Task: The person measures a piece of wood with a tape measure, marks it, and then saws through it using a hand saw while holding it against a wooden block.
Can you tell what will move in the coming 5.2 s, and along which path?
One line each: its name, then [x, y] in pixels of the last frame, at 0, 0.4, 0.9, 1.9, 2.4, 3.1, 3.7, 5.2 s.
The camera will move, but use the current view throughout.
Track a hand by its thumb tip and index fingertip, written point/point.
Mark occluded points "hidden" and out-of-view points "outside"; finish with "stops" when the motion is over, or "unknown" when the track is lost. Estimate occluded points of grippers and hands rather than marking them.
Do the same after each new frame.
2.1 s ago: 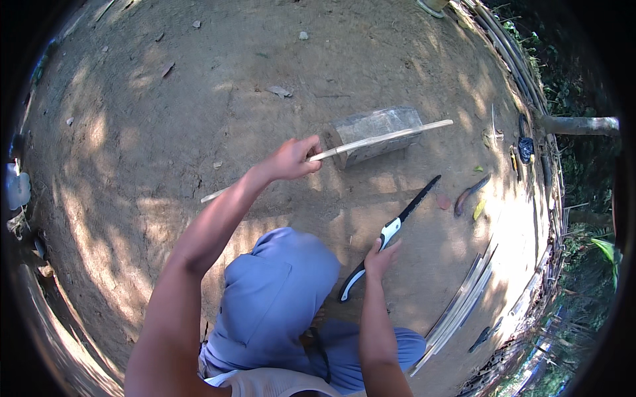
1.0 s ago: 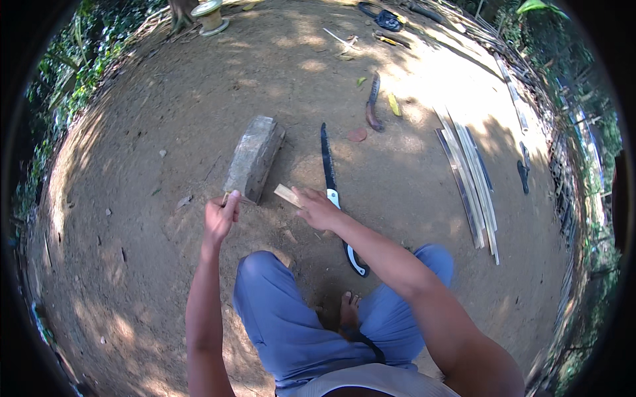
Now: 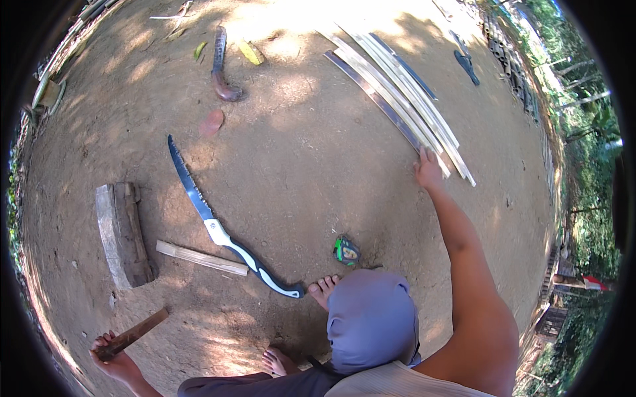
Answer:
medium bamboo slat: [134, 333] [124, 336] [127, 342] [133, 348] [120, 343] [113, 334] [115, 329] [103, 326]
long dark-backed bamboo slat: [379, 99] [366, 107] [142, 147] [76, 265] [75, 280] [64, 271] [74, 257] [71, 260]
left hand: [89, 349]/[98, 343] [80, 352]/[90, 346] [88, 364]/[99, 332] [100, 341]/[94, 330] [101, 337]/[99, 327] [109, 323]/[109, 329] [114, 318]/[114, 324] [100, 314]/[103, 320]
right hand: [414, 164]/[419, 148] [414, 151]/[419, 144] [217, 234]/[205, 210] [143, 309]/[126, 299] [147, 314]/[124, 305] [152, 318]/[136, 311] [141, 310]/[132, 298] [162, 292]/[147, 281]

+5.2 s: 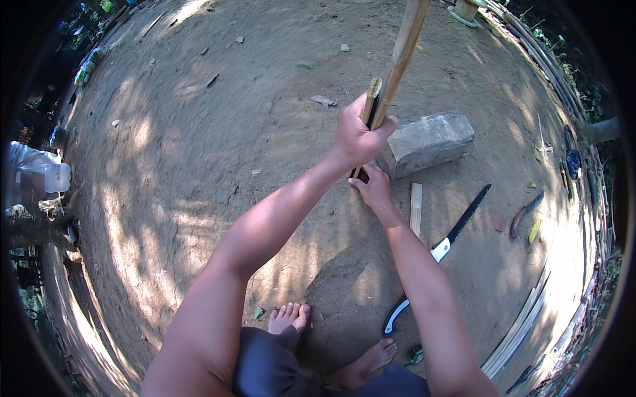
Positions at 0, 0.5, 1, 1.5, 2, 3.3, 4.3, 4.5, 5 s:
folding hand saw with black and white handle: [440, 250] [440, 250] [440, 250] [440, 250] [440, 250] [440, 250] [416, 221] [401, 219] [402, 254]
medium bamboo slat: [368, 114] [388, 115] [366, 109] [386, 111] [378, 114] [398, 105] [317, 146] stops
long dark-backed bamboo slat: [397, 67] [445, 80] [413, 46] [432, 65] [445, 64] [439, 74] [389, 134] [390, 134] [381, 141]
left hand: [392, 119]/[381, 120] [405, 137]/[395, 128] [386, 130]/[381, 121] [395, 132]/[389, 129] [391, 137]/[387, 124] [390, 124]/[382, 114] [353, 143]/[350, 134] [350, 142]/[347, 135] [346, 151]/[342, 141]
right hand: [349, 181]/[359, 161] [349, 181]/[358, 169] [344, 169]/[353, 157] [347, 160]/[357, 147] [341, 156]/[351, 148] [313, 176]/[328, 162] [411, 249]/[423, 234] [401, 242]/[408, 228] [403, 266]/[411, 252]

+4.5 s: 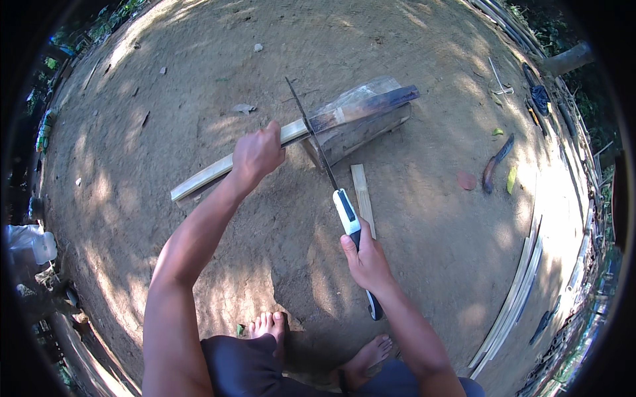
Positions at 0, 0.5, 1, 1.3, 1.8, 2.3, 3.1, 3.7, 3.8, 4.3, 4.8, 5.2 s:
folding hand saw with black and white handle: [345, 209] [355, 244] [354, 220] [370, 243] [383, 234] [377, 239] [379, 247] [373, 246] [369, 245] [372, 245] [348, 193] [355, 221]
medium bamboo slat: [237, 161] [237, 164] [239, 164] [229, 164] [230, 172] [247, 272] [239, 258] stops
long dark-backed bamboo slat: [316, 123] [309, 132] [313, 134] [321, 126] [312, 141] [292, 148] [314, 139] [313, 145] [312, 145] [313, 149] [319, 146] [301, 133]
left hand: [273, 145]/[269, 138] [273, 154]/[266, 145] [277, 153]/[273, 145] [279, 151]/[277, 142] [304, 156]/[284, 142] [300, 267]/[287, 246] [302, 136]/[294, 152] [306, 140]/[294, 162] [305, 139]/[294, 162] [300, 139]/[297, 163] [301, 140]/[299, 161] [288, 130]/[289, 150]
right hand: [345, 235]/[355, 217] [354, 259]/[363, 241] [355, 237]/[363, 221] [364, 262]/[377, 242] [374, 262]/[392, 242] [375, 264]/[388, 244] [372, 272]/[383, 251] [373, 269]/[380, 250] [369, 265]/[378, 248] [367, 264]/[376, 247] [352, 234]/[365, 220] [361, 243]/[371, 228]

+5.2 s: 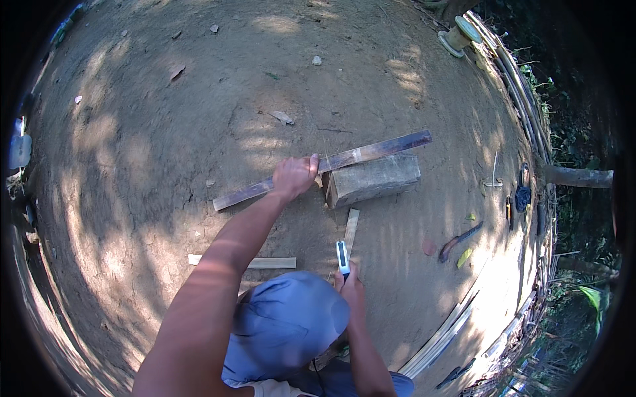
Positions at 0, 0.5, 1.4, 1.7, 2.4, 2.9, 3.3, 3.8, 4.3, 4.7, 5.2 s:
folding hand saw with black and white handle: [342, 255] [358, 243] [357, 271] [349, 249] [351, 282] [354, 293] [407, 310] [413, 309] [372, 289] [367, 277] [360, 267]
long dark-backed bamboo slat: [326, 165] [329, 171] [334, 191] [332, 192] [333, 193] [336, 190] [334, 186] [342, 187] [339, 182] [337, 187] [335, 187]
left hand: [320, 162]/[310, 174] [321, 162]/[314, 174] [327, 183]/[319, 194] [325, 184]/[317, 194] [324, 185]/[314, 198] [324, 182]/[314, 195] [329, 186]/[317, 184] [334, 198]/[322, 187] [336, 184]/[323, 186] [339, 184]/[321, 192] [340, 183]/[320, 196]
right hand: [341, 273]/[351, 264] [352, 261]/[357, 253] [353, 287]/[359, 278] [348, 267]/[354, 259] [348, 287]/[356, 278] [347, 301]/[356, 291] [398, 323]/[396, 310] [395, 319]/[397, 308] [359, 306]/[371, 296] [359, 293]/[366, 285] [354, 281]/[362, 272]

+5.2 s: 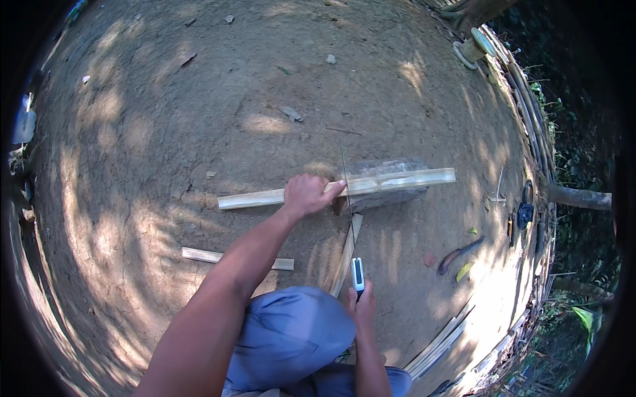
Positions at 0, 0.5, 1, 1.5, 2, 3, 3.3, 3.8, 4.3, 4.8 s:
folding hand saw with black and white handle: [358, 273] [355, 281] [353, 283] [353, 234] [353, 231] [355, 233] [355, 236] [355, 266] [359, 295] [359, 275]
long dark-backed bamboo slat: [339, 188] [339, 191] [325, 187] [334, 188] [336, 185] [339, 186] [337, 187] [335, 188] [339, 186] [342, 187]
right hand: [351, 286]/[360, 278] [346, 292]/[356, 286] [345, 299]/[356, 291] [323, 264]/[335, 253] [323, 263]/[335, 251] [325, 265]/[337, 253] [327, 267]/[339, 255] [332, 277]/[344, 264] [351, 310]/[359, 299] [351, 292]/[360, 282]

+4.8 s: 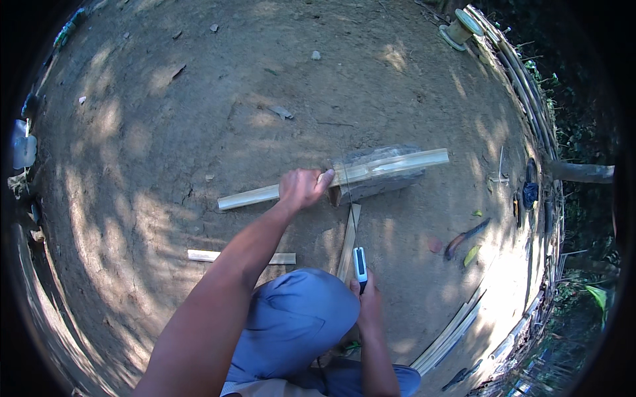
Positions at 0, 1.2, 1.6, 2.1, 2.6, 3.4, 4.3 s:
folding hand saw with black and white handle: [360, 263] [344, 216] [342, 209] [350, 258] [424, 294] [399, 270] [399, 270]
long dark-backed bamboo slat: [336, 178] [338, 178] [338, 178] [337, 177] [340, 173] [310, 254] [228, 238]
left hand: [332, 173]/[315, 186] [325, 169]/[313, 184] [325, 168]/[313, 184] [327, 168]/[315, 181] [336, 174]/[319, 173] [304, 266]/[278, 251] [267, 257]/[267, 237]
right hand: [354, 281]/[362, 270] [341, 248]/[352, 240] [339, 242]/[351, 236] [343, 277]/[355, 269] [406, 307]/[414, 301] [358, 270]/[356, 258] [381, 312]/[393, 304]

